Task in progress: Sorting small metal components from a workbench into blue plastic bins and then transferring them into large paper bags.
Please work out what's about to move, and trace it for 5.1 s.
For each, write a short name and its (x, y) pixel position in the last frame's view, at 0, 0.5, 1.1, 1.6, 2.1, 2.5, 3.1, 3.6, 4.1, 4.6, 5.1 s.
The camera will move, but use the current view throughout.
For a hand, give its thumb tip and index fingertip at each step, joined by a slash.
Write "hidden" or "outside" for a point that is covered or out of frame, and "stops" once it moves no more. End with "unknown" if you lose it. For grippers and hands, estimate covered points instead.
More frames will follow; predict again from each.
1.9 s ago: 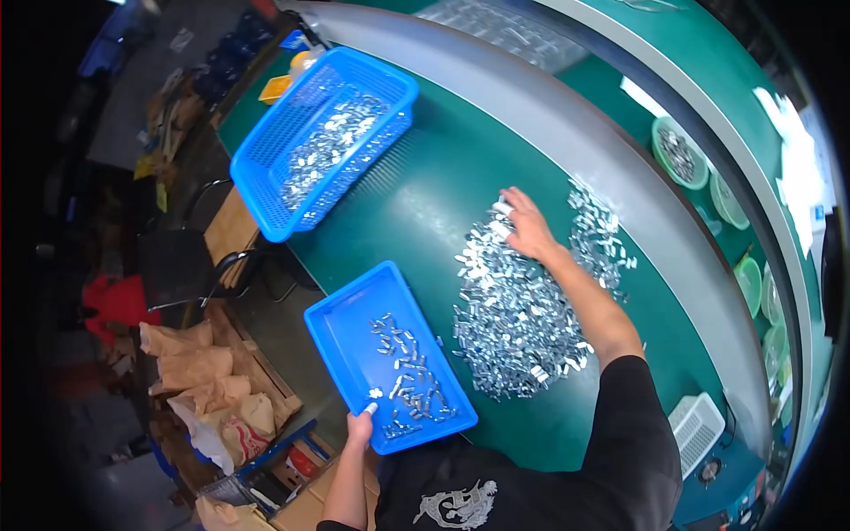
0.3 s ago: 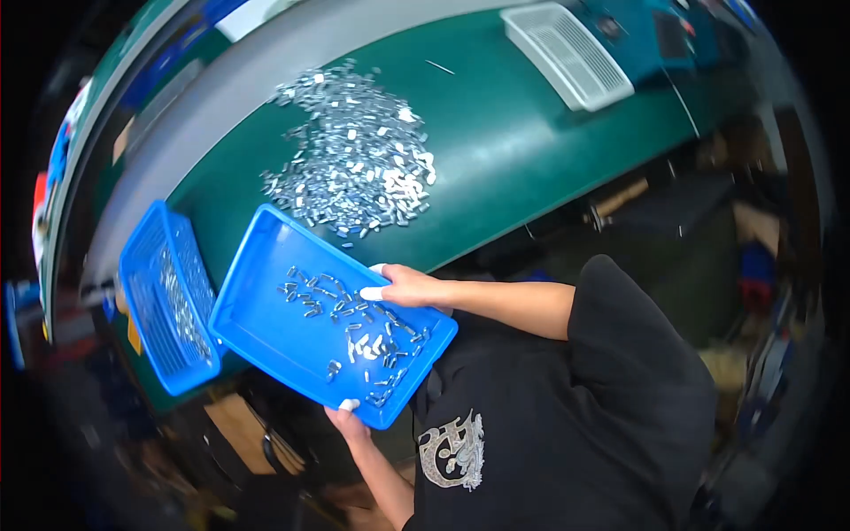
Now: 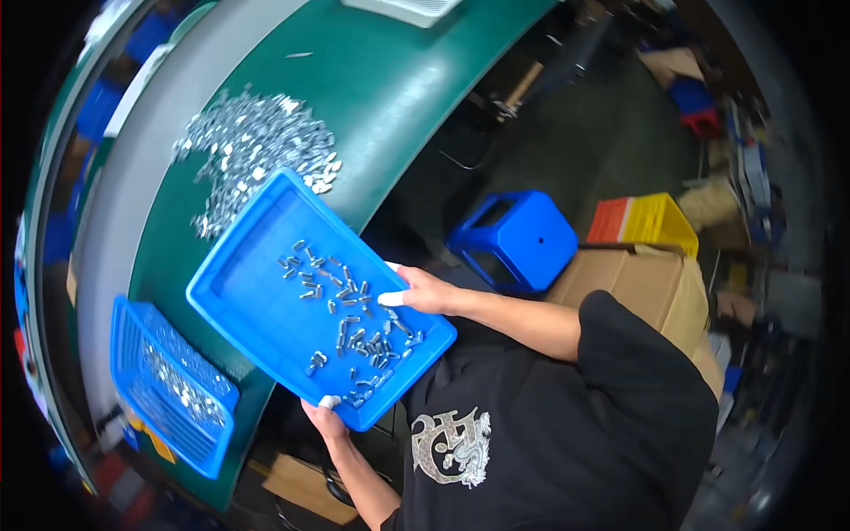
shallow blue plastic tray: (320, 300) (347, 290) (371, 271) (391, 286) (402, 291) (449, 306) (465, 342) (440, 342) (330, 284) (287, 251) (288, 251)
round black stool: hidden hidden (211, 405) (211, 405) (211, 405) (227, 384) (268, 312) (276, 257) (279, 257) hidden hidden
left hand: (333, 397)/(317, 368) (295, 360)/(297, 332) (327, 337)/(323, 311) (265, 357)/(277, 356) (249, 406)/(273, 406) (244, 369)/(259, 359) (306, 299)/(328, 298) (302, 270)/(319, 279) (261, 337)/(275, 343) (231, 359)/(238, 354) (167, 304)/(171, 300)
right hand: (379, 299)/(365, 272) (401, 337)/(406, 312) (434, 330)/(431, 303) (417, 354)/(420, 330) (427, 369)/(432, 338) (481, 376)/(483, 351) (488, 415)/(490, 393) (462, 409)/(462, 388) (356, 335)/(358, 317) (300, 300)/(314, 285) (307, 292)/(317, 284)

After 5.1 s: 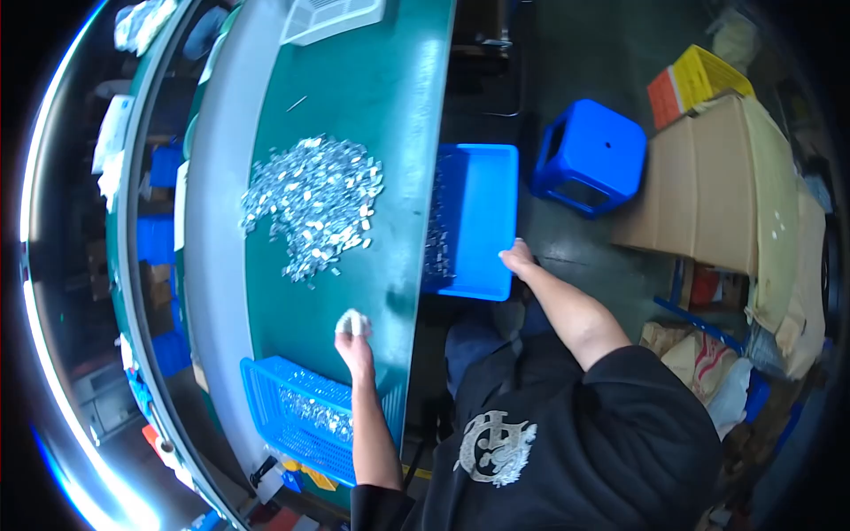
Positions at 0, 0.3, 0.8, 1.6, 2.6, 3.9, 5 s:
shallow blue plastic tray: (465, 220) (477, 225) (486, 225) (471, 223) (485, 220) (486, 220) (467, 217)
left hand: (356, 315)/(357, 312) (292, 283)/(284, 286) (346, 257)/(329, 260) (449, 247)/(424, 232) (371, 248)/(349, 249) (311, 236)/(301, 236) (467, 238)/(439, 223)

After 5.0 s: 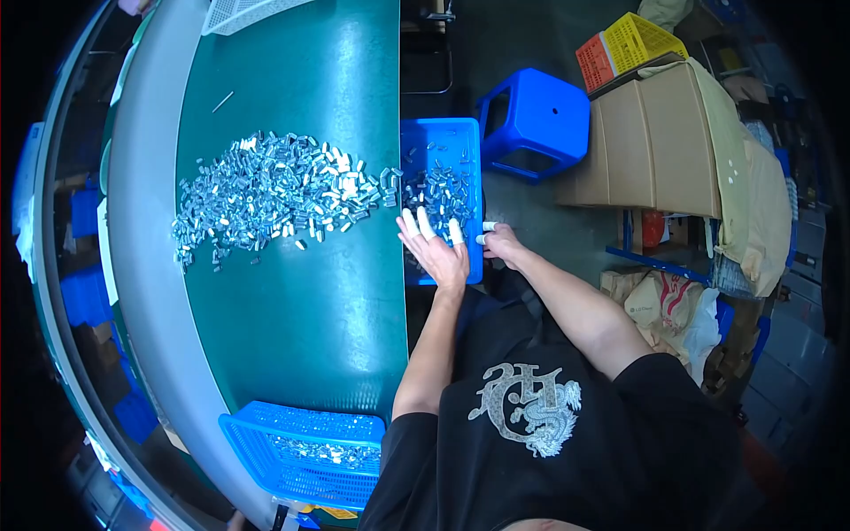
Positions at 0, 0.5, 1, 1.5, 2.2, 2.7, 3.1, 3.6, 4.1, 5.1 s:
shallow blue plastic tray: (433, 199) (453, 199) (452, 199) (447, 200) (450, 197) (461, 201) (465, 201) (457, 201) (444, 200) (448, 200)
pile of small metal components: (276, 190) (278, 187) (273, 187) (282, 185) (260, 181) (270, 191) (280, 190) stops
left hand: (451, 222)/(418, 209) (222, 250)/(219, 254) (267, 230)/(260, 230) (368, 226)/(354, 222) (366, 217)/(354, 205) (212, 156)/(209, 153) (258, 124)/(251, 123) (307, 127)/(297, 122) (350, 132)/(341, 120) (277, 125)/(253, 117)
right hand: (479, 237)/(480, 230) (487, 238)/(484, 230) (489, 234)/(487, 228) (482, 236)/(481, 231) (485, 234)/(481, 228) (494, 240)/(488, 233) (501, 239)/(491, 235) (487, 237)/(486, 230) stops

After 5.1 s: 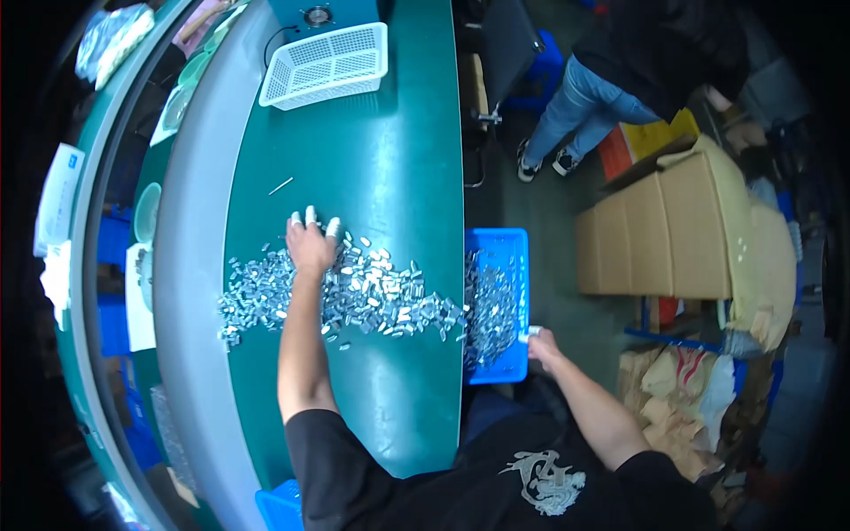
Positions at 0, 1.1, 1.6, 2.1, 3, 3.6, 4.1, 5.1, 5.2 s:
pile of small metal components: (340, 289) (330, 293) (333, 290) (316, 301) (345, 296) (351, 300) (366, 316) (338, 322) (340, 320)
left hand: (337, 222)/(312, 208) (498, 297)/(488, 284) (473, 263)/(468, 255) (470, 290)/(469, 281) (266, 250)/(258, 247) (336, 273)/(323, 265) (420, 304)/(398, 295) (271, 230)/(258, 234) (278, 226)/(267, 230)
right hand: (520, 337)/(517, 335) (523, 329)/(520, 329) (516, 337)/(517, 331) (513, 332)/(512, 331) (494, 336)/(504, 329) (513, 336)/(521, 329) stops

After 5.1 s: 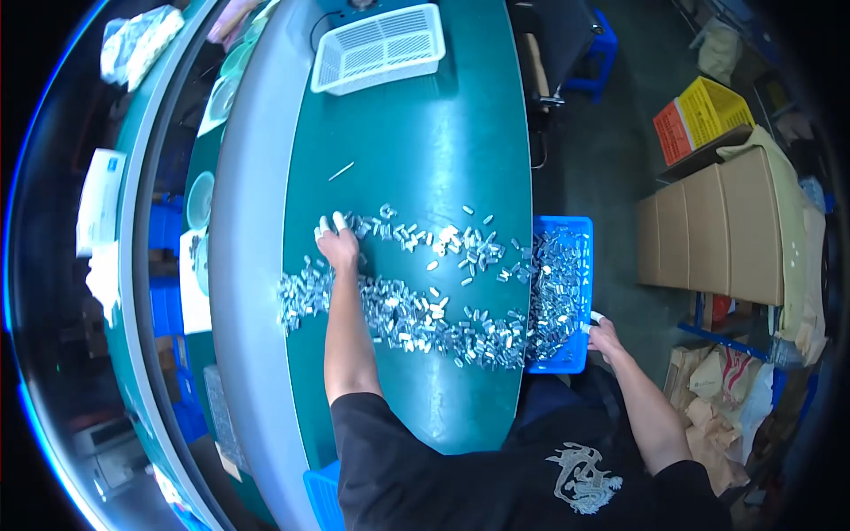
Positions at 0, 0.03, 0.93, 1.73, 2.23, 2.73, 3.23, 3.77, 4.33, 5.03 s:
left hand: (336, 214)/(322, 219) (343, 210)/(331, 214) (489, 289)/(482, 283) (437, 180)/(418, 183) (506, 230)/(500, 220) (459, 214)/(444, 203) (533, 280)/(531, 269) (517, 294)/(506, 283) (544, 256)/(533, 233) (518, 328)/(482, 325)

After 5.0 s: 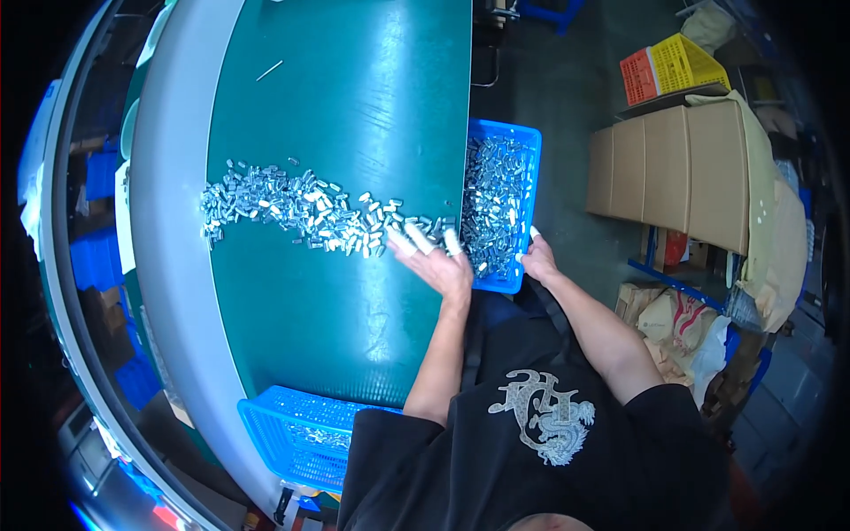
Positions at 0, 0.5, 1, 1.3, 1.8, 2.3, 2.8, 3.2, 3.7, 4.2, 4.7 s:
shallow blue plastic tray: (495, 206) (512, 204) (520, 205) (524, 207) (511, 202) (497, 201) (500, 201) (512, 207) (516, 204) (502, 203) (485, 202)
pile of small metal components: (312, 211) (284, 203) (306, 200) (307, 200) (301, 200) (333, 197) (317, 195) (308, 192) (311, 190) (338, 187) (352, 181)
left hand: (450, 231)/(408, 226) (405, 221)/(367, 205) (222, 219)/(212, 224) (227, 219)/(213, 226) (306, 223)/(292, 220) (432, 225)/(411, 217) (449, 226)/(426, 212) (224, 205)/(213, 208) (274, 183)/(267, 179) (354, 206)/(339, 191) (441, 201)/(426, 192)
right hand: (520, 256)/(528, 228) (534, 253)/(535, 226) (539, 252)/(542, 230) (544, 254)/(545, 232) (533, 250)/(536, 229) (523, 248)/(527, 230) (522, 248)/(521, 234) (533, 254)/(536, 239) (535, 249)/(537, 239) (525, 246)/(528, 236) (520, 246)/(524, 231)

